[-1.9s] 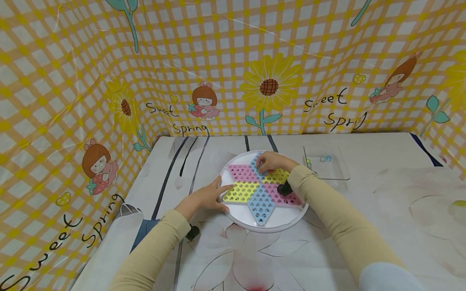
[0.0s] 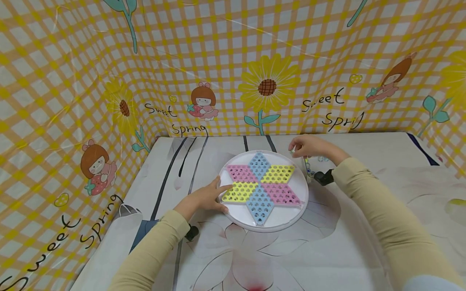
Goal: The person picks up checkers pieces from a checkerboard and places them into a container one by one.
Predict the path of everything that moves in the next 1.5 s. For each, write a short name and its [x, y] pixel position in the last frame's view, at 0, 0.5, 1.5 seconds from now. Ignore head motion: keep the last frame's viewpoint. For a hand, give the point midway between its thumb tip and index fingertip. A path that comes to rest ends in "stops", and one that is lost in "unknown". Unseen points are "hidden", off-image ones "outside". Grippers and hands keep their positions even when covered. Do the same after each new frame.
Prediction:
small glass checkers marble: [292, 152] [303, 151] [321, 154]
right hand: [302, 153] [313, 152] [331, 156]

